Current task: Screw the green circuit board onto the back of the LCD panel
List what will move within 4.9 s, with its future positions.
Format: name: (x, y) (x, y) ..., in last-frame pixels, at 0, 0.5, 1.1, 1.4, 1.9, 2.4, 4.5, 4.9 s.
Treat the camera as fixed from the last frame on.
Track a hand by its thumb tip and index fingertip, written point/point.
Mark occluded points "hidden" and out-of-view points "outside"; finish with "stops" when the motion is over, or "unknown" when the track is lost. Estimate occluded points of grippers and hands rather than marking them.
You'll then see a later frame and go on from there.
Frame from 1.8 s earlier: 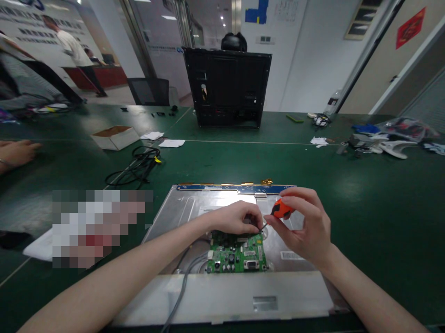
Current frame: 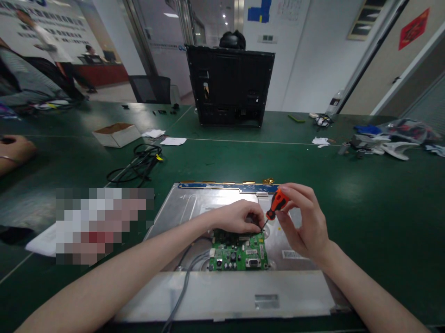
right hand: (281, 213)/(281, 191) (279, 213)/(283, 194) (275, 216)/(288, 194) (281, 213)/(279, 189) (275, 212)/(280, 189) (272, 213)/(283, 190) (278, 216)/(303, 195) (277, 213)/(298, 192)

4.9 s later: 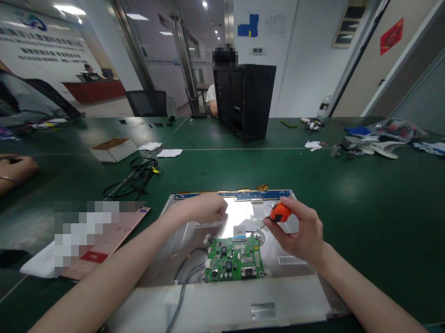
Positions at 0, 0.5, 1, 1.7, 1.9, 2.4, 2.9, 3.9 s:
left hand: (218, 219)/(219, 222) (259, 272)/(263, 280) (262, 276)/(262, 277) (260, 314)/(267, 298) (268, 332)/(268, 291) (266, 331)/(265, 285) stops
right hand: (269, 220)/(284, 199) (271, 219)/(288, 198) (270, 221)/(285, 201) (278, 229)/(292, 201) (272, 234)/(280, 208) (273, 237)/(283, 210) (269, 237)/(278, 210) (271, 240)/(278, 214)

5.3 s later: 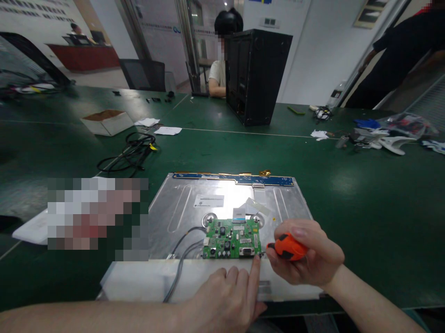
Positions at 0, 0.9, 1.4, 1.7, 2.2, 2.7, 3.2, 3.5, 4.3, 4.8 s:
left hand: (260, 303)/(255, 269) (262, 303)/(260, 265) (262, 304)/(263, 263) (263, 304)/(263, 262) (263, 305)/(263, 263) stops
right hand: (276, 244)/(283, 233) (281, 247)/(291, 230) (277, 247)/(281, 238) (275, 242)/(283, 230) (275, 241)/(280, 224) (282, 245)/(283, 229) (278, 247)/(287, 225) (278, 243)/(288, 224) (280, 242)/(284, 227) (278, 249)/(278, 232)

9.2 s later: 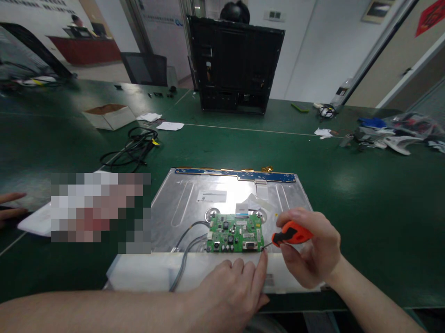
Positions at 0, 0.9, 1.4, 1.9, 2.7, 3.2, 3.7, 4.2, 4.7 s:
right hand: (285, 243)/(288, 215) (288, 239)/(286, 212) (280, 233)/(286, 212) (287, 237)/(293, 214) (285, 235)/(287, 215) (292, 240)/(289, 212) (282, 232)/(286, 216) (287, 236)/(290, 212) (291, 242)/(288, 210)

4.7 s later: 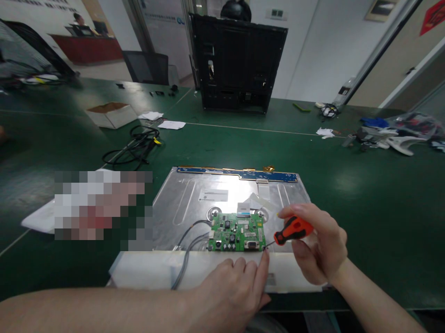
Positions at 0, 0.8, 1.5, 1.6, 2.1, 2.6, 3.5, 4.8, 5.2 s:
right hand: (293, 241)/(292, 210) (295, 243)/(291, 214) (284, 238)/(290, 214) (291, 240)/(291, 212) (288, 234)/(297, 213) (292, 237)/(292, 209) (296, 236)/(295, 206) (283, 232)/(290, 215) (298, 238)/(292, 209)

